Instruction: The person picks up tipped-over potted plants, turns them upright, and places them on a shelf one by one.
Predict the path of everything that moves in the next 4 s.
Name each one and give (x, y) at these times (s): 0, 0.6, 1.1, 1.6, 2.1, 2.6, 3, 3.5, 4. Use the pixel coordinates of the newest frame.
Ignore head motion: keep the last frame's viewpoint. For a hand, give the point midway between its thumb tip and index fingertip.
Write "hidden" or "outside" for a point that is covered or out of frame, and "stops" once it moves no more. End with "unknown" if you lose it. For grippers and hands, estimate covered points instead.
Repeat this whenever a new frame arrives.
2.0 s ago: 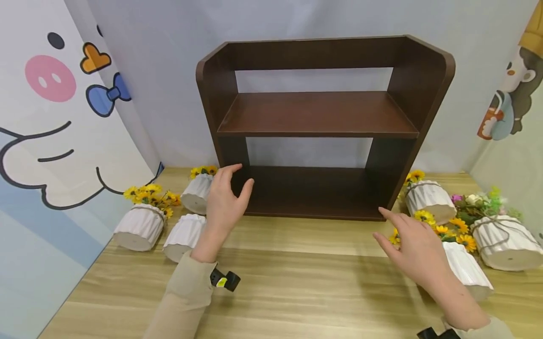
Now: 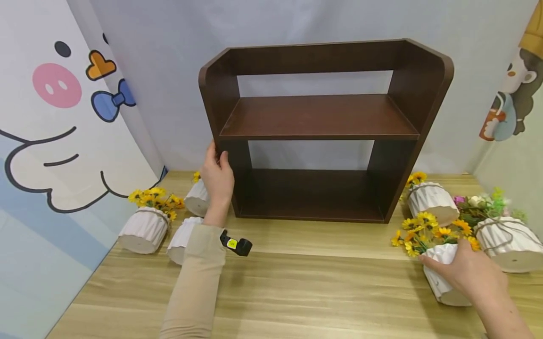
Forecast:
white ribbed pot of yellow daisies: (445, 262) (437, 258) (429, 253) (423, 249) stops
right hand: (429, 244) (424, 247) (419, 240) (417, 233) (418, 229) (419, 240) (412, 234) (410, 239) (415, 239)

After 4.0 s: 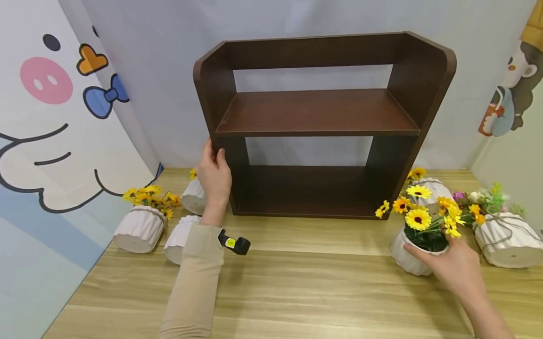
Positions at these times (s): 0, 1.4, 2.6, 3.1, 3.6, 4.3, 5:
white ribbed pot of yellow daisies: (421, 245) (371, 189) (318, 138) (306, 117) (290, 106) (268, 93) hidden
right hand: (414, 235) (362, 177) (311, 126) (297, 108) (282, 97) (264, 86) unknown

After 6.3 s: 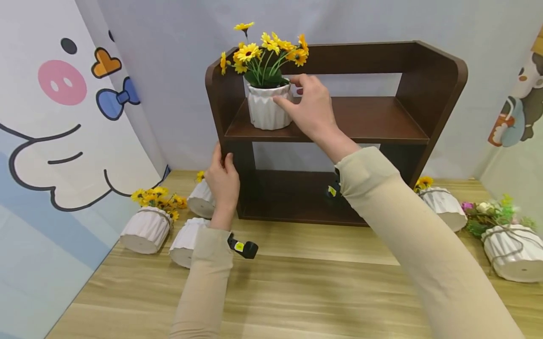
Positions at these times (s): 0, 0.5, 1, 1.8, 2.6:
right hand: (278, 96) (296, 107) (321, 116) (377, 130) (427, 149)

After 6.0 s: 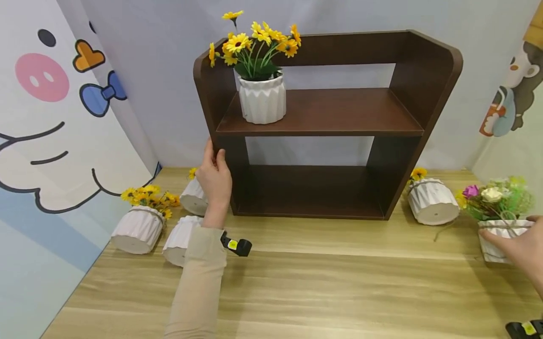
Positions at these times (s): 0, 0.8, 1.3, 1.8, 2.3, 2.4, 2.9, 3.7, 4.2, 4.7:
white pot of mixed roses with twine: hidden (495, 225) (493, 229) (492, 229) (493, 228) (494, 227) (499, 211) (487, 193) (457, 185) (434, 161)

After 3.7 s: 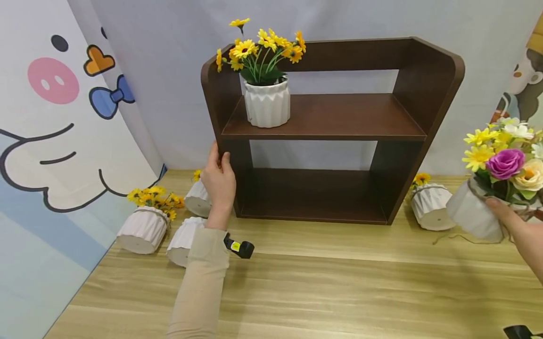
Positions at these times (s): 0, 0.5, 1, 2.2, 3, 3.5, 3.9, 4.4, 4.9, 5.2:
white pot of mixed roses with twine: (490, 198) (459, 190) (436, 165) (371, 103) (344, 98) (328, 93) (321, 90) stops
right hand: (495, 184) (460, 175) (432, 153) (368, 96) (340, 90) (324, 85) (318, 81) (318, 81) (325, 89) (329, 98)

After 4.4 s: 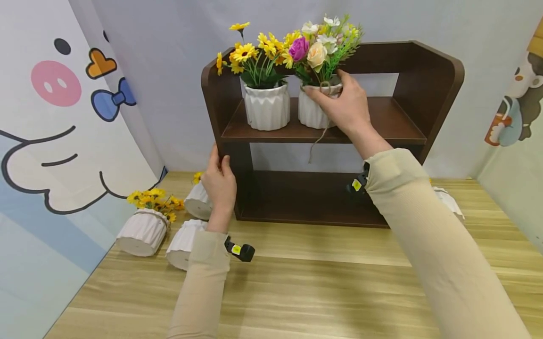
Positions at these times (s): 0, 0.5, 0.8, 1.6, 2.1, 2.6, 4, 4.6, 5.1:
white pot of sunflowers with twine: (448, 202) (448, 202) (448, 202) (448, 202) (448, 202) (448, 202) (448, 202) (436, 210) (434, 209)
right hand: (318, 84) (325, 92) (329, 101) (354, 120) (382, 128) (413, 138) (417, 186) (416, 191) (418, 193)

